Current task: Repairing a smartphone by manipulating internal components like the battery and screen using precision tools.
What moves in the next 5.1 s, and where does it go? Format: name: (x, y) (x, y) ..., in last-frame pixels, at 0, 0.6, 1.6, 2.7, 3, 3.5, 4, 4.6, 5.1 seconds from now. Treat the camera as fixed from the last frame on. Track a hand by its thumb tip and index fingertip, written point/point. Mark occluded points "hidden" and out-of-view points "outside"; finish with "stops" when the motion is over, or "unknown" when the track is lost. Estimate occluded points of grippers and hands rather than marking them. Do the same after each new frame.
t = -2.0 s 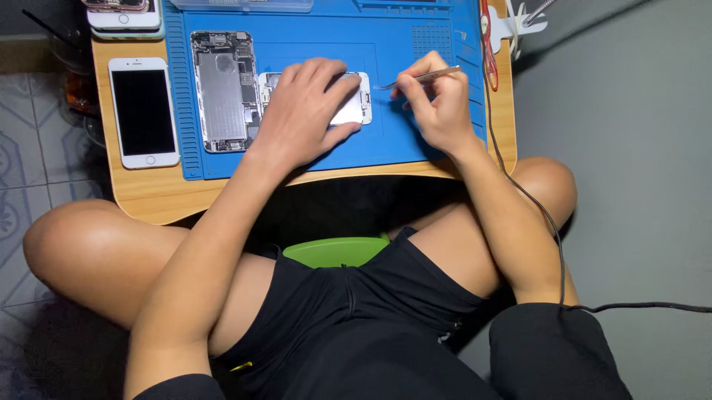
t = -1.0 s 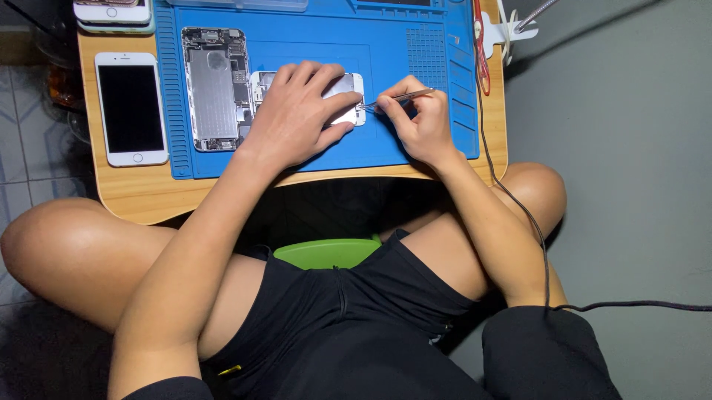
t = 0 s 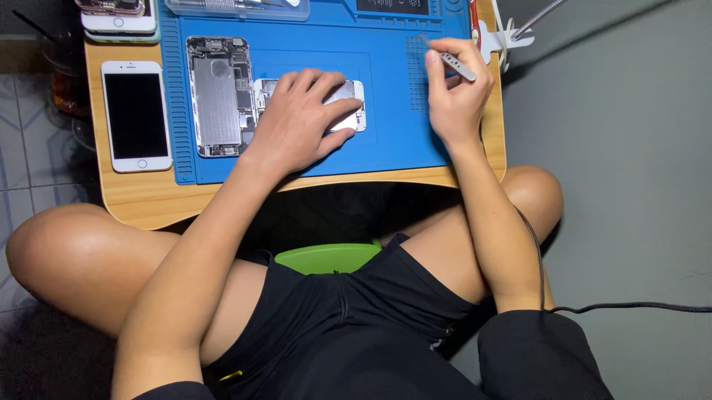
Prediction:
small blue-handled screwdriver: hidden hidden outside (375, 27) (402, 73) (394, 84) (378, 93) (379, 93) (383, 88)
right hand: (434, 51)/(431, 49) (441, 64)/(439, 39) outside (372, 25)/(370, 14) (400, 67)/(413, 59) (384, 92)/(410, 71) (371, 103)/(395, 83) (370, 102)/(394, 81) (373, 100)/(404, 73)

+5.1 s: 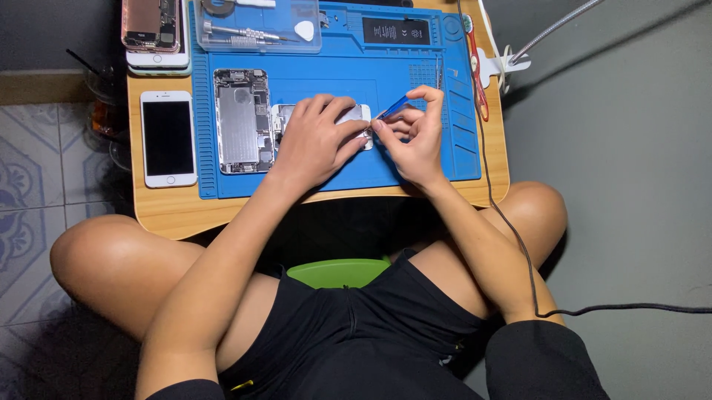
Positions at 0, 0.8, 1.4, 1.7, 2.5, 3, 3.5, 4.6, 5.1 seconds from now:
small blue-handled screwdriver: (388, 111) (387, 110) (387, 110) (386, 110) (394, 107) (382, 115) (379, 116) stops
left hand: (365, 139)/(363, 129) (364, 131)/(363, 128) (362, 131)/(363, 128) (362, 131)/(363, 129) (369, 142)/(365, 127) (369, 144)/(363, 126) (369, 146)/(364, 126) (369, 149)/(362, 127) (370, 150)/(352, 139)
right hand: (379, 122)/(408, 97) (374, 122)/(405, 95) (374, 122)/(406, 95) (372, 122)/(404, 96) (383, 118)/(411, 96) (373, 124)/(396, 105) (373, 119)/(385, 109) (373, 113)/(374, 113) (371, 110)/(379, 116)

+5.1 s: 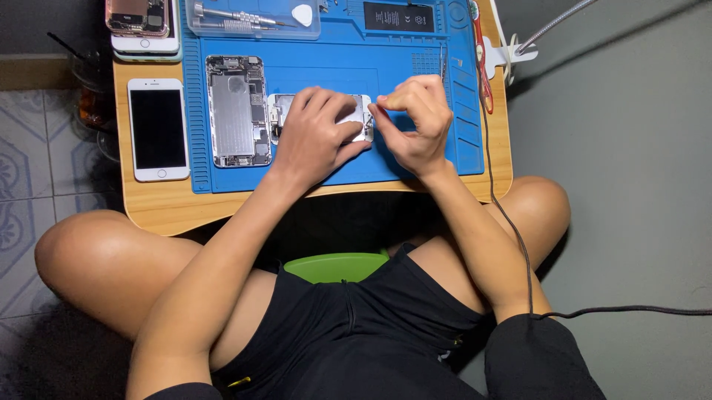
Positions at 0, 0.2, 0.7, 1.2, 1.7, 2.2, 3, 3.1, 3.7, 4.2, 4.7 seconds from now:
small blue-handled screwdriver: (378, 106) (376, 102) (376, 102) (376, 101) (376, 101) (374, 101) (398, 89) (408, 76) (341, 3) outside outside
right hand: (373, 102)/(382, 107) (376, 101)/(377, 102) (370, 100)/(380, 104) (372, 100)/(378, 102) (372, 104)/(376, 99) (372, 102)/(375, 99) (416, 79)/(417, 71) (427, 68)/(436, 68) (359, 17)/(363, 19) (262, 3)/outside (374, 39)/(372, 40)

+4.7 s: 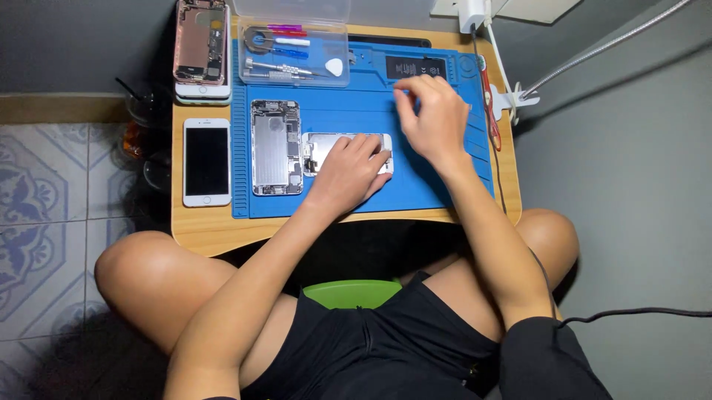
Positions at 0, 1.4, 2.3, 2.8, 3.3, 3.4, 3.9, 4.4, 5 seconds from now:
metal tweezers: hidden (472, 91) (478, 81) (477, 80) (481, 82) (472, 93) (434, 142) (434, 143) (445, 164)
left hand: (389, 176)/(381, 158) (392, 172)/(386, 158) (391, 172)/(382, 156) (391, 174)/(381, 161) (394, 171)/(383, 160) (390, 164)/(385, 156) (386, 157)/(387, 161) (388, 163)/(386, 164) (387, 148)/(386, 146)
right hand: (399, 89)/(396, 90) (455, 99)/(459, 101) (461, 77)/(461, 83) (460, 76)/(461, 81) (462, 77)/(462, 84) (452, 89)/(451, 94) (412, 141)/(408, 148) (412, 141)/(413, 149) (414, 156)/(418, 157)

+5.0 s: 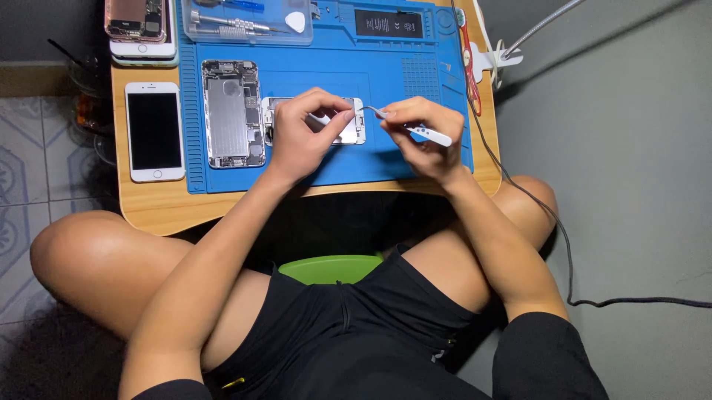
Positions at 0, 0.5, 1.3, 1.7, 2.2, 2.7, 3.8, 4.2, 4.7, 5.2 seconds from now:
metal tweezers: (409, 127) (401, 128) (401, 122) (405, 100) (395, 104) (395, 104) (394, 103) (418, 84) (427, 72) (413, 77)
left hand: (352, 113)/(351, 111) (353, 116)/(354, 114) (355, 116)/(354, 113) (356, 129)/(346, 120) stops
right hand: (380, 121)/(384, 122) (374, 122)/(376, 126) (375, 116)/(379, 120) (386, 97)/(385, 105) (375, 103)/(376, 110) (374, 103)/(374, 111) (375, 103)/(374, 111) (402, 79)/(401, 84) (422, 64)/(421, 48) (412, 83)/(413, 59)

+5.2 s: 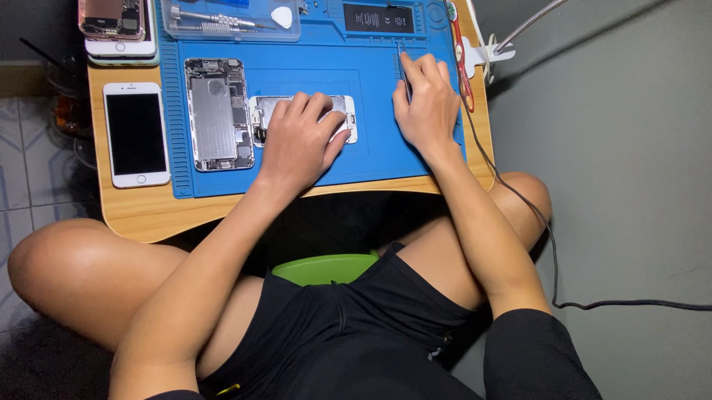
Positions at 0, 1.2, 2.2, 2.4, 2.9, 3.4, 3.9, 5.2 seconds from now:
small blue-handled screwdriver: (227, 2) (224, 2) (382, 79) (377, 83) (368, 93) stops
left hand: (348, 130)/(337, 121) (339, 135)/(326, 133) (348, 130)/(336, 120) stops
right hand: (403, 79)/(403, 54) (240, 4)/(247, 2) (375, 86)/(384, 68) (371, 96)/(383, 66) (354, 104)/(380, 81) (355, 102)/(383, 79) (352, 107)/(384, 84) (351, 106)/(385, 84)

